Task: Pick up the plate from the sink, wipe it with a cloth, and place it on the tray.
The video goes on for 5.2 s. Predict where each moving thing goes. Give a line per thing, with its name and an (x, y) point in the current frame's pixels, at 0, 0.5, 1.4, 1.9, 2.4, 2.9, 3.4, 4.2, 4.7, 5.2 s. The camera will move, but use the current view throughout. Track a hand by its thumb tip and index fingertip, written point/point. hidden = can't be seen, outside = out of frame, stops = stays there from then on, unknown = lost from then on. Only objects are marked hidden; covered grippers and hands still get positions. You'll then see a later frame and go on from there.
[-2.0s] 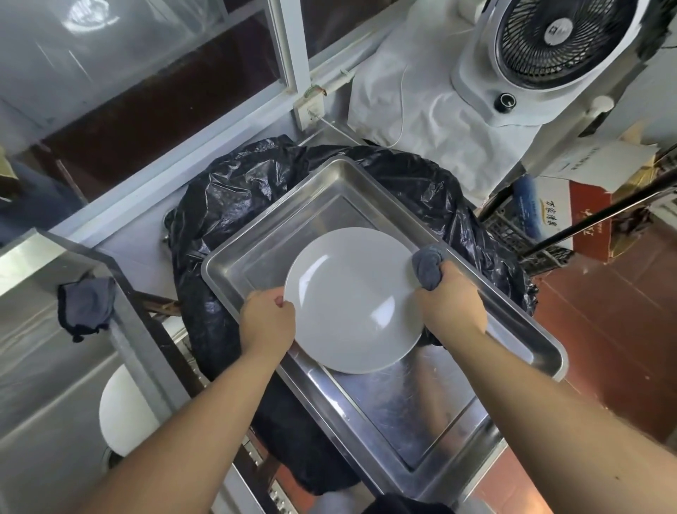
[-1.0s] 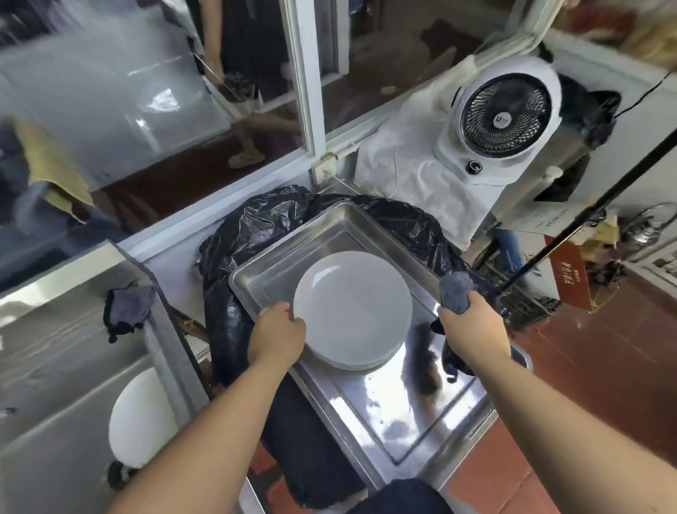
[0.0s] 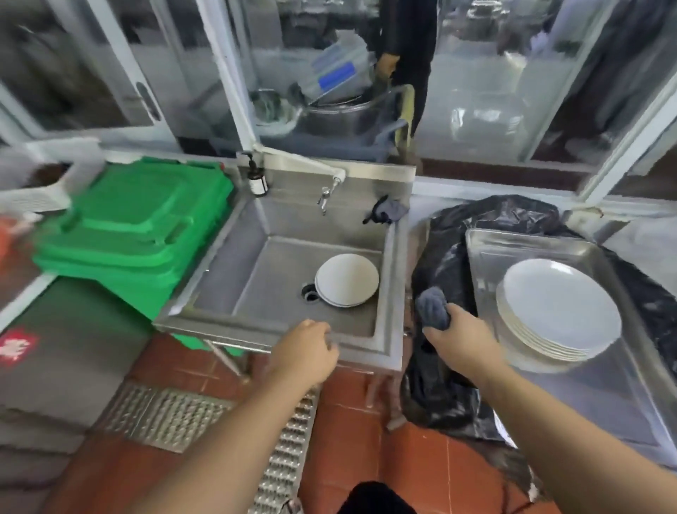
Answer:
white round plate: (347, 279) (347, 279) (347, 279) (347, 279) (347, 279) (347, 279) (346, 274) (331, 264) (288, 228) (250, 156)
gray and purple cloth: (432, 312) (304, 298) (327, 238) (341, 261) (349, 290) (353, 285) (357, 285) (349, 278) (314, 241) (291, 134)
left hand: (333, 339)/(330, 327) (208, 336)/(211, 326) (258, 255)/(261, 250) (289, 260)/(292, 264) (309, 278)/(305, 279) (318, 279)/(318, 283) (324, 281)/(323, 282) (318, 279)/(324, 272) (270, 242)/(276, 236) (234, 176)/(239, 167)
right hand: (427, 326)/(437, 330) (301, 308)/(306, 307) (325, 246)/(329, 243) (337, 263)/(340, 267) (345, 291)/(349, 295) (348, 288)/(352, 289) (352, 288)/(354, 290) (343, 280)/(345, 283) (319, 224)/(329, 231) (285, 133)/(289, 114)

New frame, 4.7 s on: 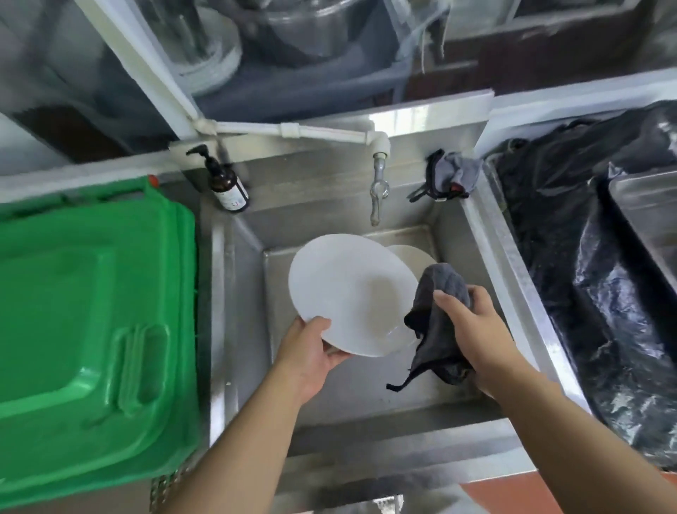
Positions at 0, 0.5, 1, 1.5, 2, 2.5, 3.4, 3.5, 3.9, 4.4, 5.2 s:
white round plate: (355, 294) (327, 270) outside hidden hidden hidden hidden hidden hidden hidden hidden
gray and purple cloth: (436, 322) (474, 175) outside hidden hidden hidden hidden hidden hidden hidden outside
left hand: (328, 324)/(330, 305) (274, 309)/(275, 278) (129, 157)/(166, 122) (144, 111)/outside unknown
right hand: (439, 292)/(447, 290) (448, 176)/(450, 97) (388, 79)/outside unknown

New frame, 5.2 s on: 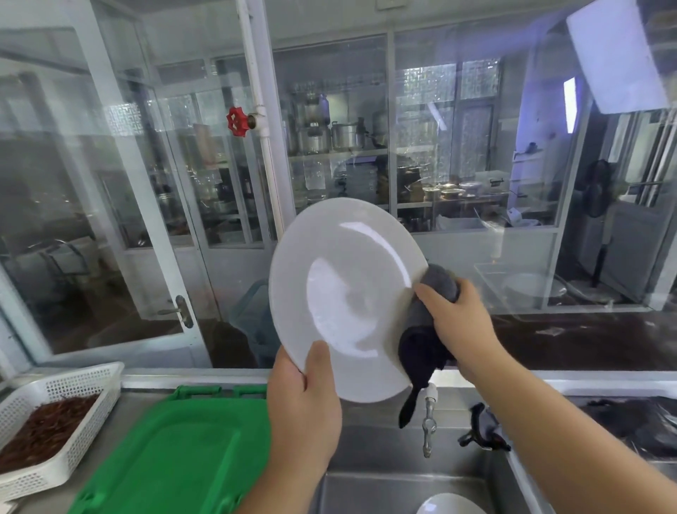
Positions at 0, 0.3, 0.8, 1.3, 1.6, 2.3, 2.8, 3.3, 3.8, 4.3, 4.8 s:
white round plate: (350, 300) (346, 288) (371, 326) (375, 379) (389, 377) (404, 376) (357, 326) (368, 341) (381, 358) (377, 346) (361, 346)
gray and purple cloth: (425, 331) (403, 367) (435, 379) (459, 403) (462, 380) (364, 314) (403, 370) (377, 375) (394, 319) (392, 307) (376, 421)
left hand: (318, 341)/(323, 327) (318, 339)/(317, 316) (313, 308)/(329, 306) (325, 330)/(334, 337) (331, 345)/(340, 351) (347, 360)/(359, 366) (321, 337)/(337, 328) (328, 352)/(343, 340) (342, 367)/(355, 367) (335, 361)/(351, 355) (321, 354)/(337, 357)
right hand: (419, 282)/(433, 283) (400, 326)/(391, 320) (422, 346)/(421, 344) (437, 371)/(438, 368) (445, 327)/(459, 323) (370, 321)/(359, 303) (396, 349)/(393, 333) (373, 371)/(372, 355) (390, 297)/(392, 282) (383, 310)/(384, 291) (374, 383)/(363, 380)

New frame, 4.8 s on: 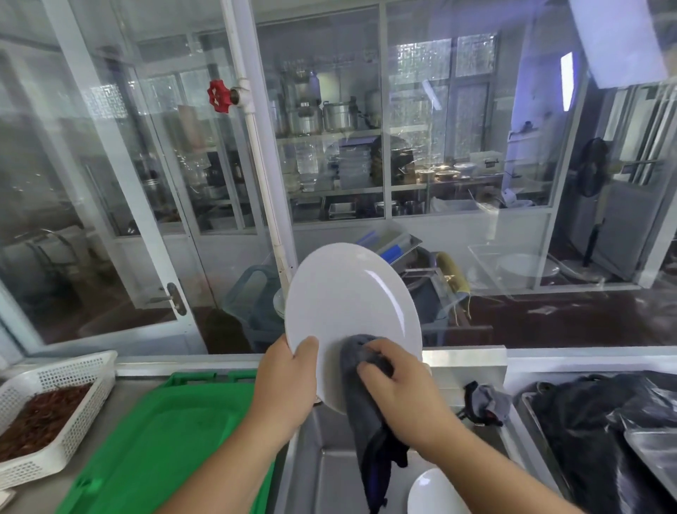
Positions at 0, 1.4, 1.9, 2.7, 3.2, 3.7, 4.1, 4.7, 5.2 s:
white round plate: (352, 329) (397, 375) (404, 356) (448, 386) (403, 353) (394, 356) (392, 354) (388, 334) (369, 307)
gray and purple cloth: (368, 403) (471, 411) (501, 409) (568, 440) (521, 325) (378, 291) (341, 279) (383, 270) (432, 305)
left hand: (311, 337)/(328, 340) (361, 425)/(372, 376) (306, 327)/(335, 342) (405, 383)/(400, 371) (385, 362)/(371, 335) (384, 356)/(383, 329) (374, 362)/(372, 336) (384, 345)/(387, 319) (373, 336)/(364, 302)
right hand: (366, 365)/(355, 362) (438, 361)/(418, 362) (468, 348)/(437, 334) (534, 344)/(487, 362) (536, 280)/(513, 287) (372, 319)/(360, 284) (341, 300)/(326, 271) (385, 278)/(372, 252) (429, 259)/(419, 266)

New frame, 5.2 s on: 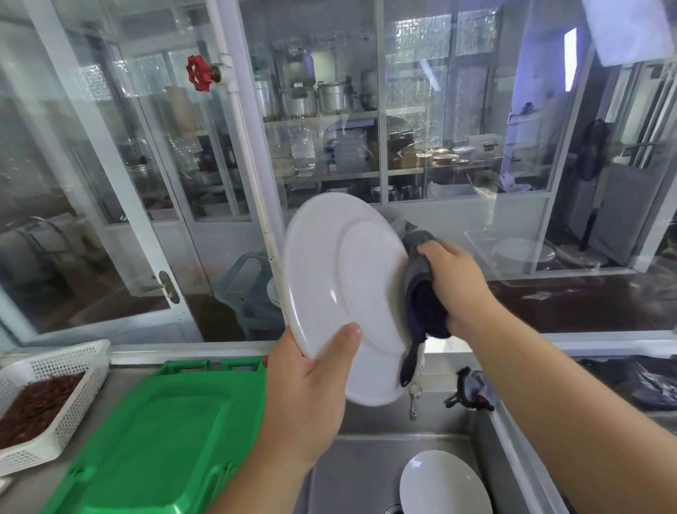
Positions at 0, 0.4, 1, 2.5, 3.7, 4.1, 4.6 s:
white round plate: (350, 299) (338, 257) (351, 299) (349, 309) (373, 326) (350, 319) (367, 280)
gray and purple cloth: (421, 294) (392, 356) (441, 340) (370, 297) (383, 279) (422, 308) (397, 367)
left hand: (353, 329)/(345, 293) (352, 319)/(353, 296) (298, 288)/(315, 273) (341, 318)/(346, 297) (352, 335)/(356, 313) (336, 333)/(333, 301) (374, 349)/(358, 387)
right hand: (418, 246)/(408, 253) (388, 300)/(361, 311) (427, 285)/(416, 289) (366, 281)/(358, 240) (353, 237)/(354, 243) (415, 259)/(403, 260) (386, 332)/(357, 359)

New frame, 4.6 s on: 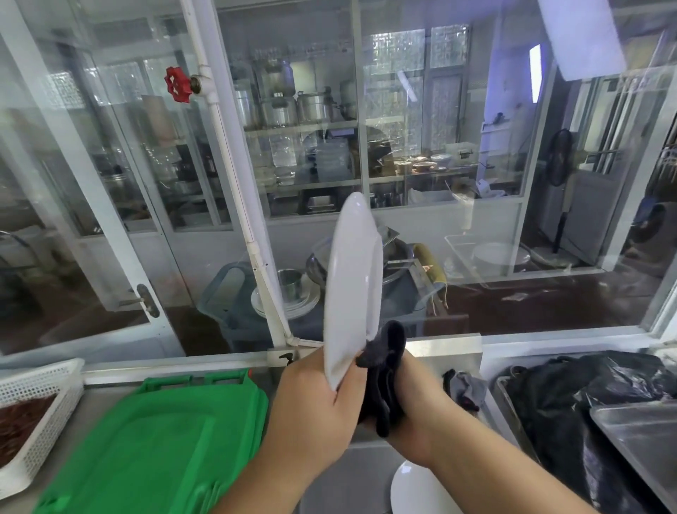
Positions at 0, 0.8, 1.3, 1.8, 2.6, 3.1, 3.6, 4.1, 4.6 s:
white round plate: (352, 288) (379, 345) (401, 344) (440, 380) outside outside outside outside outside
gray and purple cloth: (384, 373) (465, 362) (495, 398) (562, 441) outside hidden hidden outside outside
left hand: (362, 356)/(347, 395) (331, 432)/(357, 381) (322, 394)/(381, 339) (348, 351)/(367, 356) (471, 438)/(492, 440) outside outside outside outside
right hand: (372, 339)/(344, 367) (431, 291)/(398, 313) (475, 341)/(440, 332) (529, 374)/(493, 370) outside outside unknown

